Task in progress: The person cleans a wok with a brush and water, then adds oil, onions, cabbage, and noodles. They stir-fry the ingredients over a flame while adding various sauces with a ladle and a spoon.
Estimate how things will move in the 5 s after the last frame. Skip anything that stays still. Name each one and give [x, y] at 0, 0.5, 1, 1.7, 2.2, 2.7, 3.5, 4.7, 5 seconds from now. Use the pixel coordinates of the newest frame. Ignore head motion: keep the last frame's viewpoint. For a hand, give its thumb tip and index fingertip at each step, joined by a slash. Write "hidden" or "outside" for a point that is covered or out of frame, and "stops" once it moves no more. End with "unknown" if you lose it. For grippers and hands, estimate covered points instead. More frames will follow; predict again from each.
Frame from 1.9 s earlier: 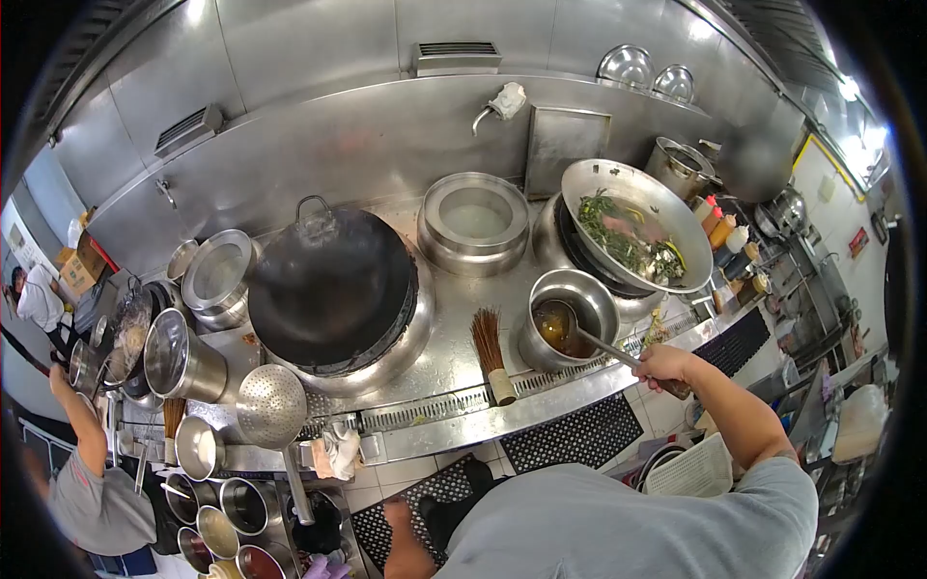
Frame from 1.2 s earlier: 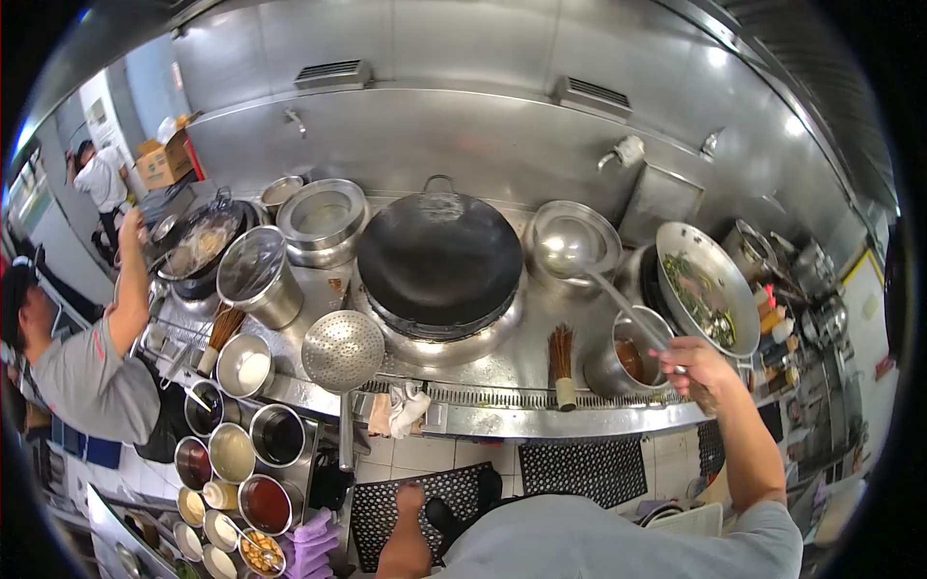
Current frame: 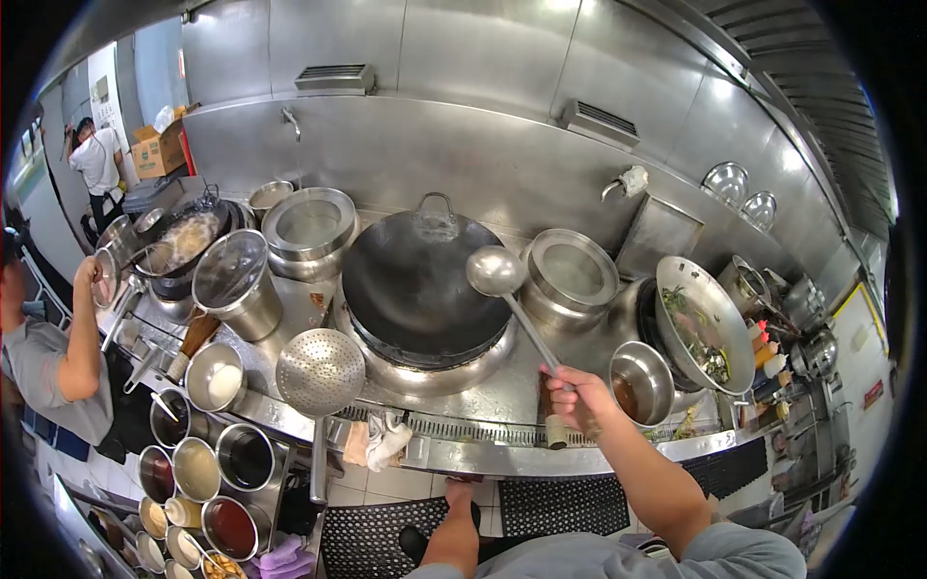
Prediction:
long steel ladle: [516, 307] [685, 387] [658, 400] [513, 328] [459, 329] [432, 295] [653, 341] [693, 391] [599, 334]
left hand: [465, 477]/[455, 478] [359, 564]/[353, 572] [374, 531]/[364, 526] [344, 554]/[340, 553] outside outside [363, 574]/[362, 577] [363, 561]/[358, 561] [360, 551]/[359, 553]
right hand: [562, 370]/[547, 371] [708, 449]/[705, 452] [693, 449]/[693, 444] [569, 396]/[567, 396] [507, 363]/[511, 368] [488, 339]/[490, 343] [699, 407]/[691, 399] [727, 454]/[724, 443] [685, 405]/[674, 390]

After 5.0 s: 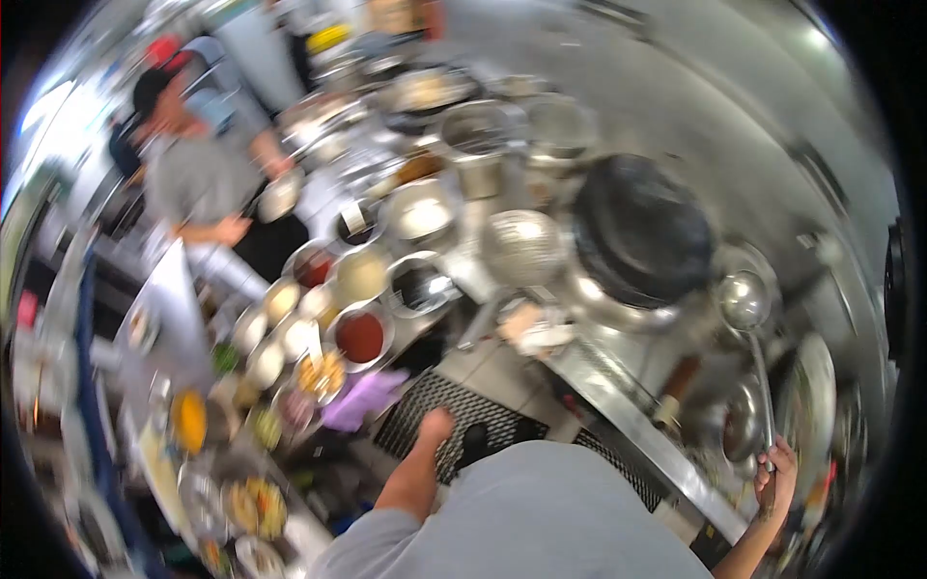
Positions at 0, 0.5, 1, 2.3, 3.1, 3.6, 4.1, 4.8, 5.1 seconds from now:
long steel ladle: [755, 345] [663, 244] [643, 267] [656, 252] [660, 249] [665, 253] [688, 253] [704, 266] [697, 267]
handful of sliced red onion: hidden hidden hidden hidden hidden hidden [286, 406] [615, 238] [633, 236]
left hand: [452, 415]/[448, 416] [339, 437]/[331, 434] [306, 403]/[301, 399] [274, 403]/[277, 403] [303, 401]/[294, 400] [287, 400]/[290, 401] [276, 388]/[277, 389] [638, 218]/[639, 219] [630, 212]/[627, 214]
right hand: [773, 446]/[771, 432] [681, 293]/[678, 287] [667, 295]/[666, 299] [679, 310]/[675, 302] [680, 310]/[684, 290] [685, 316]/[689, 298] [698, 319]/[701, 304] [710, 338]/[712, 324] [708, 335]/[707, 319]

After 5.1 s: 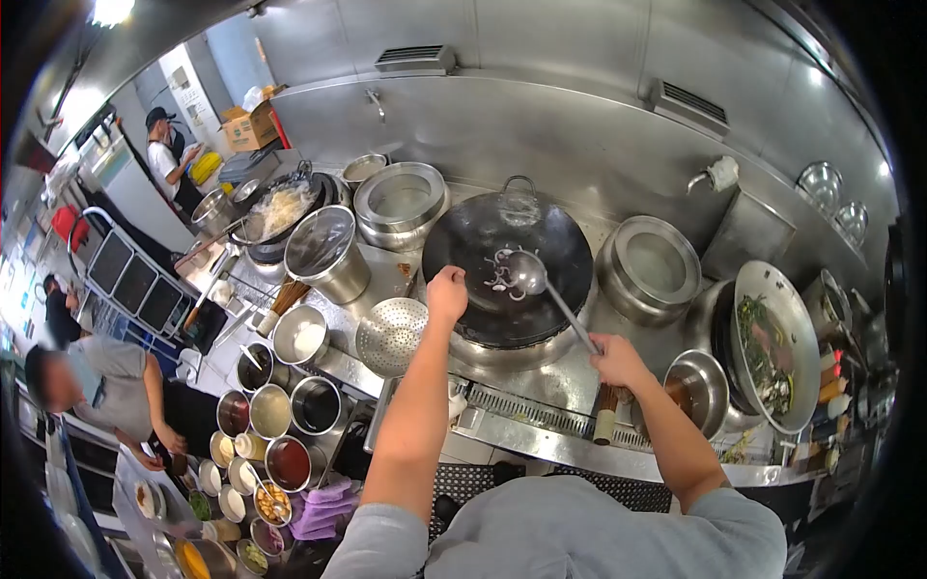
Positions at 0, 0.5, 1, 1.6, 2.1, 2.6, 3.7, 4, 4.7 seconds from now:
long steel ladle: [553, 294] [525, 293] [519, 273] [513, 310] [507, 315] [508, 309] [503, 318] [509, 302] [512, 312]
left hand: [460, 274]/[461, 275] [395, 509]/[400, 510] [314, 555]/[319, 554] outside outside outside outside outside outside
right hand: [592, 356]/[587, 338] [577, 354]/[573, 329] [548, 338]/[548, 322] [541, 355]/[557, 352] [535, 359]/[550, 353] [547, 349]/[547, 334] [543, 368]/[540, 354] [552, 349]/[548, 337] [548, 351]/[546, 336]

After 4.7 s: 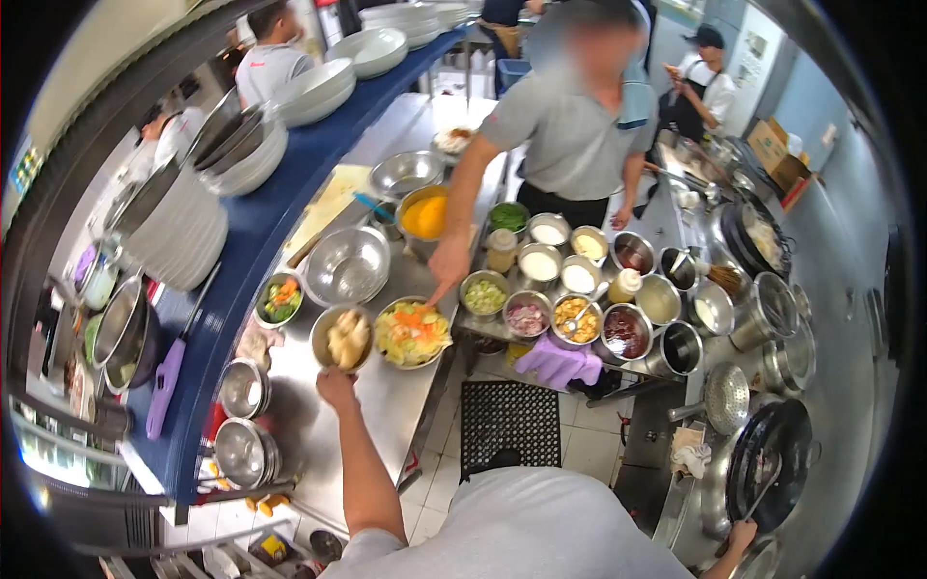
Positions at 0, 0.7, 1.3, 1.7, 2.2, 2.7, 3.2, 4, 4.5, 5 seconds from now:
long steel ladle: [766, 488] [771, 484] [782, 504] [772, 499] [787, 497] [788, 513] [789, 523] [790, 521] [785, 493] [796, 486]
handful of sliced red onion: [762, 466] [762, 466] [762, 466] [763, 465] [786, 477] [786, 477] hidden hidden hidden hidden
steel bowl for cabbage and noodles: [411, 333] [413, 328] [519, 348] [730, 412] [780, 437] [785, 445] [797, 448] [817, 445] [797, 427] [756, 402]
heap of cabbage, carrot and noodles: [411, 331] [413, 327] [515, 346] [729, 409] [781, 437] [788, 450] [778, 484] [777, 481] [764, 478] [772, 468]
left hand: [334, 364]/[339, 366] [393, 353]/[395, 352] [488, 359]/[493, 349] [716, 409]/[718, 409] [775, 429]/[772, 429] [796, 432]/[790, 430] [803, 466]/[802, 461] [825, 438]/[823, 434] [798, 413]/[795, 411] [749, 387]/[746, 385]
right hand: [742, 523]/[747, 517] [741, 526]/[744, 519] [749, 538]/[756, 533] [746, 539]/[748, 533] [757, 542]/[765, 533] [748, 548]/[753, 545] [749, 554]/[756, 551] [742, 568]/[755, 559] [745, 547]/[758, 535] [752, 535]/[768, 523]

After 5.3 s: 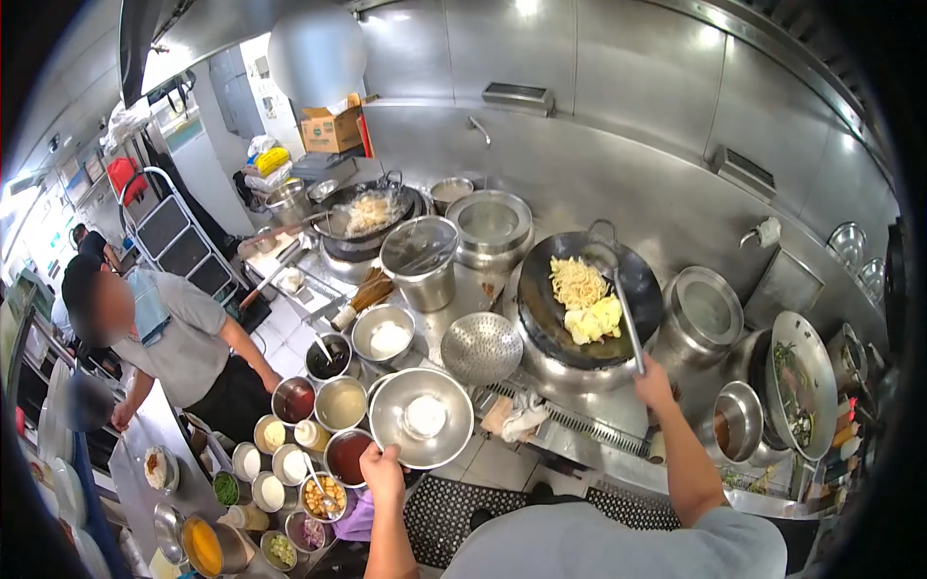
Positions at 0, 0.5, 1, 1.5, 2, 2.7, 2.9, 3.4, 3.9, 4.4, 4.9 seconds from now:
long steel ladle: [621, 294] [555, 220] [525, 203] [519, 204] [518, 206] [515, 206] [514, 209] [517, 216] [328, 391] [304, 402] [308, 406]
steel bowl for cabbage and noodles: [420, 418] [354, 478] [337, 503] [332, 513] [330, 518] outside outside outside outside outside outside
left hand: [395, 446]/[400, 444] [347, 511]/[348, 503] [336, 537]/[337, 532] [335, 546]/[336, 541] [335, 551]/[335, 547] outside outside outside outside outside outside
right hand: [638, 372]/[639, 355] [578, 272]/[575, 272] [543, 237]/[545, 240] [539, 236]/[540, 238] [538, 239]/[541, 241] [537, 238]/[539, 240] [536, 240]/[537, 242] [548, 247]/[551, 253] [407, 411]/[402, 410] [355, 415]/[355, 412] [357, 415]/[360, 413]

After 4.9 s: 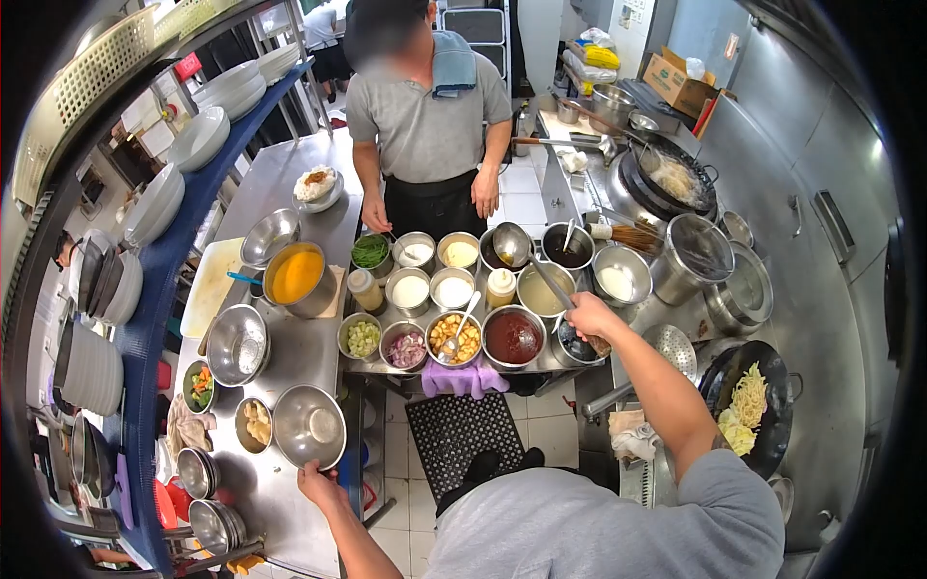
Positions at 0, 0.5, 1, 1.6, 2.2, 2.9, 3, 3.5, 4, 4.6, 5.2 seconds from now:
long steel ladle: [539, 269] [541, 261] [544, 257] [549, 255] [535, 273] [538, 263] [540, 260] [553, 266] [745, 405] [775, 434] [766, 456]
steel bowl for cabbage and noodles: [309, 427] [307, 428] [310, 422] [315, 405] [308, 404] [305, 405] [305, 404] [312, 391] [342, 349] [442, 330] [493, 356]
left hand: [313, 460]/[313, 460] [313, 460]/[313, 461] [313, 454]/[314, 454] [315, 437]/[314, 438] [310, 437]/[309, 437] [308, 437]/[307, 438] [308, 436]/[307, 437] [312, 424]/[313, 423] [328, 384]/[336, 387] [416, 366]/[417, 365] [468, 392]/[467, 387]
right hand: [570, 316]/[572, 317] [572, 305]/[572, 303] [580, 303]/[579, 299] [579, 305]/[579, 305] [556, 313]/[558, 317] [568, 300]/[572, 304] [571, 300]/[575, 297] [580, 311]/[583, 318] [740, 492]/[734, 477] [745, 487]/[753, 478] [736, 523]/[746, 507]

